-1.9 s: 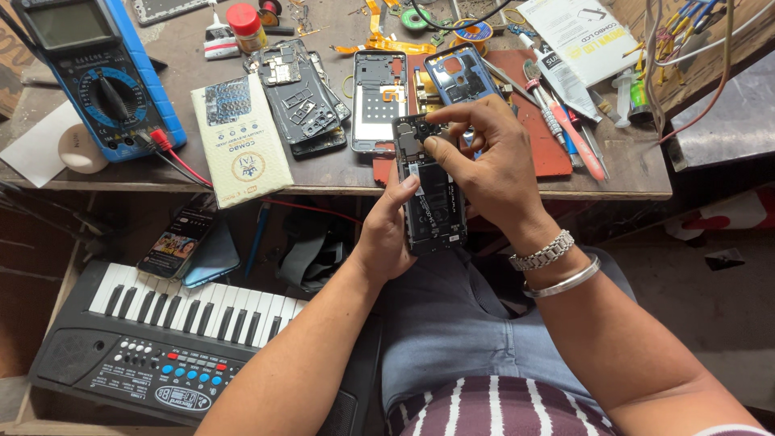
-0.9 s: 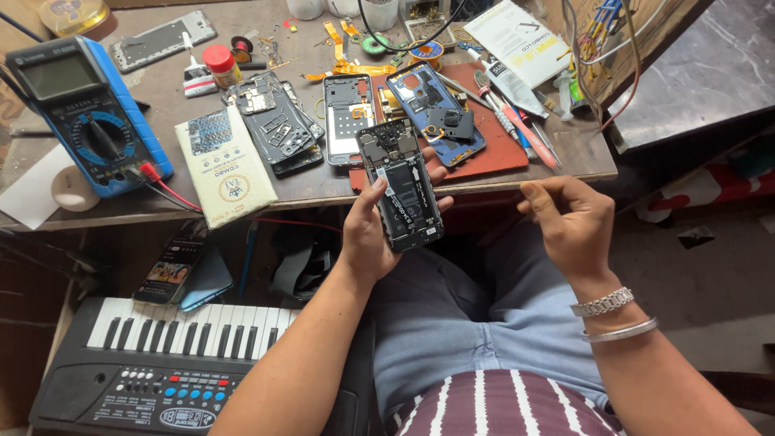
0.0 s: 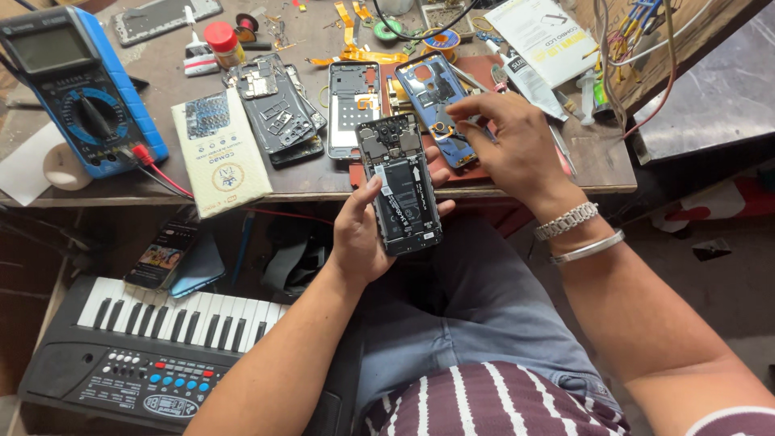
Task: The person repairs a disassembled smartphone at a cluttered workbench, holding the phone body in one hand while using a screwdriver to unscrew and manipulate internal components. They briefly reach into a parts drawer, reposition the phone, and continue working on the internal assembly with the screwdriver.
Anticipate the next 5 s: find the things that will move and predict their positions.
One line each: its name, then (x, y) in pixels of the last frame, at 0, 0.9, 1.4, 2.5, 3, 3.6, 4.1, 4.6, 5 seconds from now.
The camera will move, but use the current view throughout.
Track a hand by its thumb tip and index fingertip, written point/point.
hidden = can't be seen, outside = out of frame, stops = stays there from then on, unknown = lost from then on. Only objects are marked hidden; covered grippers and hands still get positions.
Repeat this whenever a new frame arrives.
small fingerprint sensor with orange flex cable: (444, 130) (440, 128) (448, 118) (402, 170) (408, 170) (412, 168) (411, 169) (420, 174) (432, 251)
left hand: (376, 175)/(420, 145) (376, 176)/(416, 143) (376, 172)/(418, 144) (401, 182)/(405, 148) (403, 180)/(405, 147) (405, 182)/(406, 151) (404, 181)/(407, 148) (402, 181)/(408, 151) (397, 179)/(412, 151)
right hand: (460, 125)/(452, 109) (450, 131)/(444, 108) (456, 122)/(470, 77) (414, 176)/(394, 124) (412, 170)/(397, 125) (417, 157)/(417, 112) (413, 163)/(425, 109) (418, 158)/(427, 123) (421, 164)/(429, 138)

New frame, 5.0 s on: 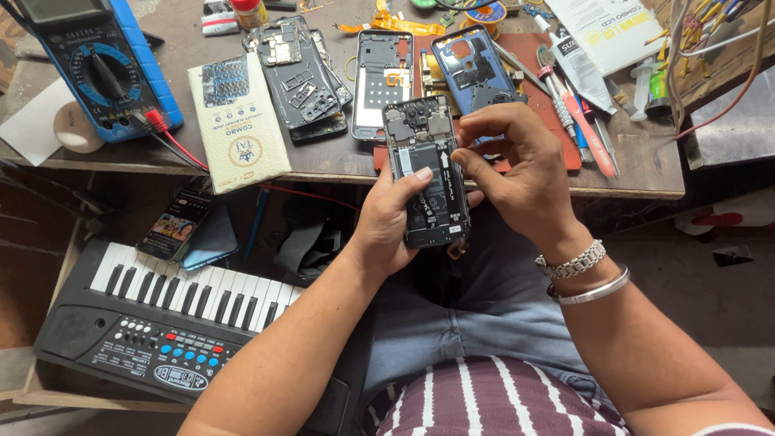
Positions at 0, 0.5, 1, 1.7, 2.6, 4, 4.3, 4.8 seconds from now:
opened smartphone body with battery: (426, 172) (421, 171) (423, 168) (423, 170) (424, 173) (488, 164) (542, 159) (518, 254)
left hand: (428, 169)/(446, 138) (424, 175)/(437, 134) (425, 174)/(438, 132) (427, 172)/(437, 130) (430, 180)/(436, 137) (504, 167)/(491, 115) (560, 162)/(522, 106) (542, 256)/(474, 209)
right hand: (455, 155)/(467, 126) (501, 181)/(515, 174) (519, 175)/(533, 167) (554, 134)/(571, 141) (556, 145)/(556, 139) (545, 148)/(554, 124) (542, 162)/(547, 135) (533, 190)/(525, 172)

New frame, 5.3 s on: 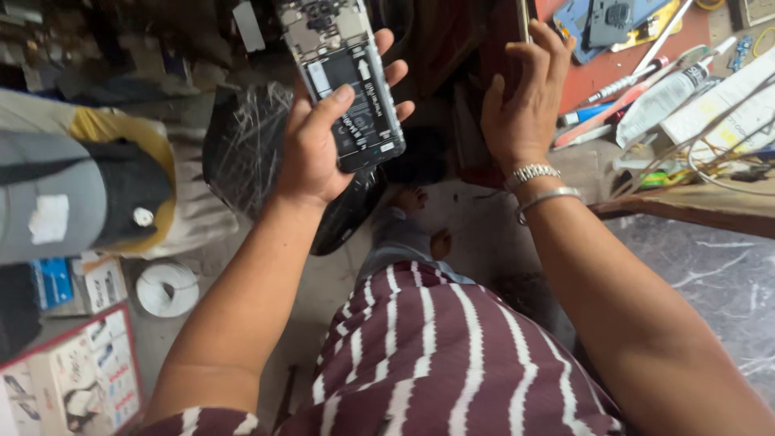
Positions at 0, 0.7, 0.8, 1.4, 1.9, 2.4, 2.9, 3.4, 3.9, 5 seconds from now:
opened smartphone body with battery: (343, 79) (296, 211) (288, 204) (213, 174) (296, 81) (294, 80) (293, 81) (293, 80) (293, 80) (298, 76)
left hand: (348, 92)/(350, 28) (301, 225)/(287, 160) (294, 218)/(280, 153) (216, 185)/(219, 138) (298, 88)/(301, 57) (293, 71)/(301, 57) (303, 73)/(311, 57) (303, 69)/(309, 52) (303, 64)/(308, 45) (301, 73)/(297, 44)
right hand: (499, 74)/(513, 41) (507, 74)/(524, 30) (504, 72)/(521, 31) (506, 87)/(507, 57) (369, 71)/(370, 46) (386, 68)/(386, 62) (391, 65)/(391, 62) (394, 66)/(394, 66) (390, 66)/(391, 69) (371, 78)/(371, 62)

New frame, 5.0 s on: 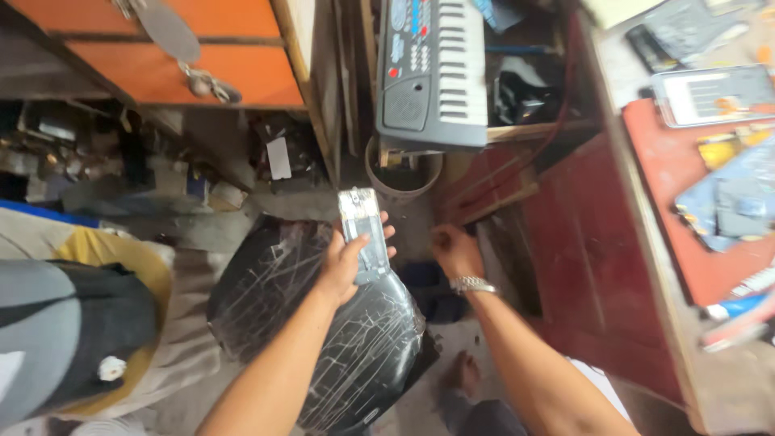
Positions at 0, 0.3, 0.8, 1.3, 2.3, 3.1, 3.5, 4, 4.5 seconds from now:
opened smartphone body with battery: (363, 235) (404, 259) (506, 267) (640, 235) outside outside (683, 149) (660, 147) (659, 152)
small fingerprint sensor with orange flex cable: hidden (452, 278) (655, 307) (721, 335) (693, 227) (681, 278) (657, 253) (646, 278) (651, 277)
left hand: (368, 234)/(365, 204) (407, 260)/(410, 222) (522, 265)/(521, 207) (656, 245)/(655, 182) outside outside (684, 153)/(725, 142) (674, 151)/(726, 138) (667, 156)/(718, 147)
right hand: (431, 238)/(431, 223) (456, 270)/(462, 252) (680, 312)/(677, 291) (745, 334)/(727, 317) (706, 242)/(703, 236) (701, 287)/(693, 275) (663, 265)/(673, 258) (648, 291)/(684, 293) (649, 289)/(667, 292)

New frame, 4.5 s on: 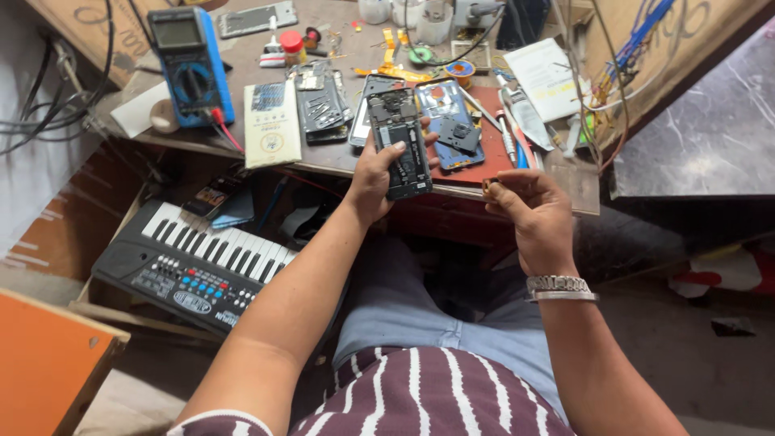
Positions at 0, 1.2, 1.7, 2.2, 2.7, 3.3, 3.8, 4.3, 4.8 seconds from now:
opened smartphone body with battery: (400, 143) (404, 164) stops
small fingerprint sensor with orange flex cable: (488, 184) (399, 135) (398, 135) (404, 144) (408, 147) (405, 147) (407, 146) (405, 142) (402, 151)
left hand: (406, 142)/(411, 108) (400, 157)/(404, 138) (397, 155)/(403, 138) (397, 155)/(405, 140) (400, 155)/(408, 141) (398, 154)/(406, 141) (399, 150)/(412, 137) (401, 158)/(410, 140) (390, 145)/(411, 136)
right hand: (497, 190)/(502, 179) (406, 142)/(410, 134) (400, 143)/(407, 129) (418, 142)/(431, 132) (418, 145)/(430, 134) (412, 141)/(438, 123) (420, 135)/(424, 126) (407, 149)/(408, 133) (408, 159)/(413, 153)

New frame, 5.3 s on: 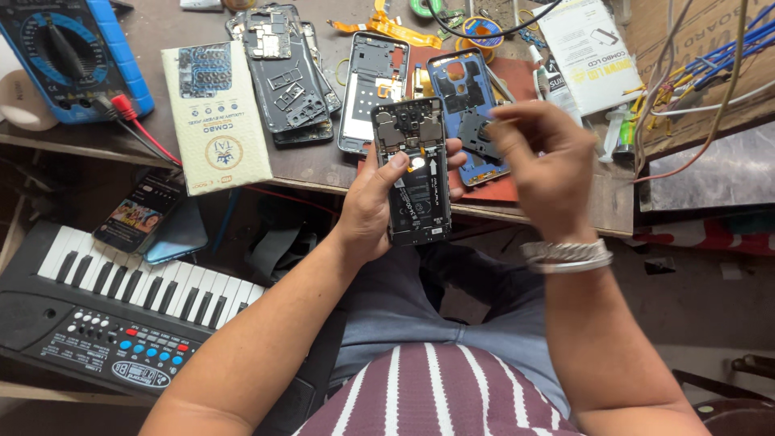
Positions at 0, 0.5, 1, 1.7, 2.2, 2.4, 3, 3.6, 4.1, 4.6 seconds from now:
opened smartphone body with battery: (412, 171) (413, 172) (412, 170) (414, 172) (416, 172) (416, 172) (418, 174) (422, 181) (421, 185) (423, 188)
black motherboard cover with camera lens block: (480, 134) (486, 133) (492, 134) (435, 119) (403, 126) (403, 128) (402, 130) (407, 141) (415, 144) (422, 147)
right hand: (491, 125)/(494, 115) (487, 155)/(500, 120) (498, 150)/(510, 122) (472, 115)/(470, 97) (437, 115)/(436, 104) (434, 114)/(433, 103) (433, 116)/(433, 102) (434, 120)/(449, 110) (459, 137)/(457, 112) (459, 139)/(456, 117)

